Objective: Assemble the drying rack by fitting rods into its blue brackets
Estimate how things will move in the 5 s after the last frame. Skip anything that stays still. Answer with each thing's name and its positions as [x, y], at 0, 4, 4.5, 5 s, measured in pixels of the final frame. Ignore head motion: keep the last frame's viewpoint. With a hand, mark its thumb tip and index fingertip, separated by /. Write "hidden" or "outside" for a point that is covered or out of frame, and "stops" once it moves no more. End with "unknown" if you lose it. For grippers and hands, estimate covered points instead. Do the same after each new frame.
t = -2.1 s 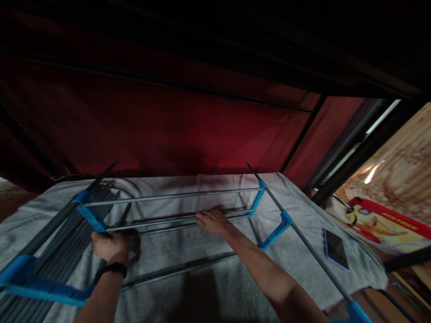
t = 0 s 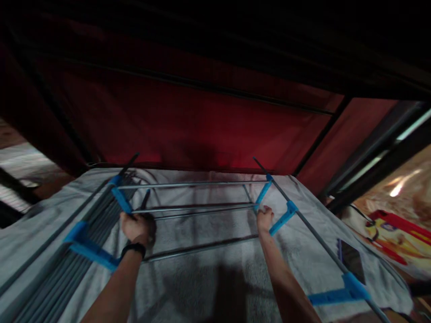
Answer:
grey metal rod: [199, 214] [208, 222] [202, 221] [201, 217]
left hand: [137, 216]/[135, 218] [138, 232]/[138, 225] [147, 226]/[137, 220] [181, 220]/[192, 213]
right hand: [260, 208]/[259, 204] [201, 225]/[199, 223] [198, 225]/[198, 223] [207, 213]/[203, 215]

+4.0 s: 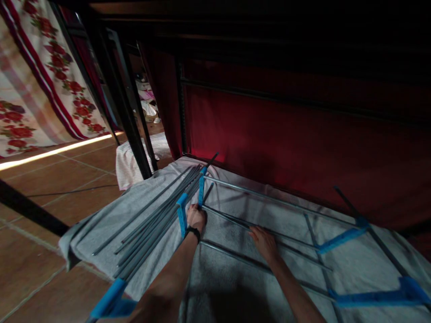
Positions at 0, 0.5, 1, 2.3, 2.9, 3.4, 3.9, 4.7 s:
grey metal rod: [257, 234] [252, 230] [251, 225] [252, 220] [253, 222] [253, 233] [248, 231] [240, 218]
drying rack frame with blue brackets: [256, 224] [254, 221] [258, 220] [256, 216] [256, 214] [253, 224] [253, 224] [250, 220]
left hand: [201, 212]/[202, 207] [210, 211]/[204, 203] [234, 219]/[244, 217] [261, 222]/[262, 222] [257, 218]/[255, 216] [265, 241]/[265, 240] [254, 237]/[259, 237] [248, 220]/[255, 217]
right hand: [251, 233]/[248, 230] [248, 232]/[247, 230] [259, 225]/[254, 224] [318, 252]/[325, 249] [316, 253]/[323, 250] [331, 252]/[333, 253] [313, 259]/[313, 254] [322, 254]/[332, 246]

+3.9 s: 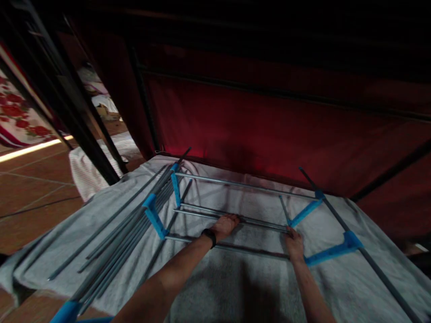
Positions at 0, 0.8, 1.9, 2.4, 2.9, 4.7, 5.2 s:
grey metal rod: [229, 221] [219, 210] [230, 212] [231, 212] [232, 212] [231, 217] [229, 215]
left hand: [234, 225]/[239, 225] [227, 211]/[234, 207] [238, 210]/[245, 207] stops
right hand: [286, 233]/[285, 230] [292, 228]/[299, 220] [295, 222]/[297, 212] unknown

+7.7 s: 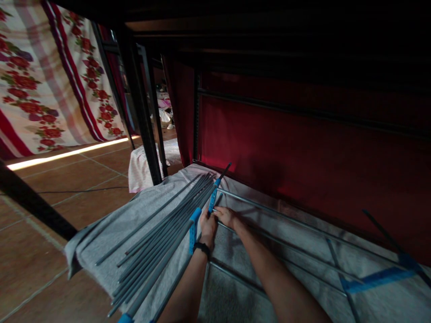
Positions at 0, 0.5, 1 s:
right hand: [214, 213]/[211, 211] [214, 214]/[212, 214] [245, 237]/[239, 226]

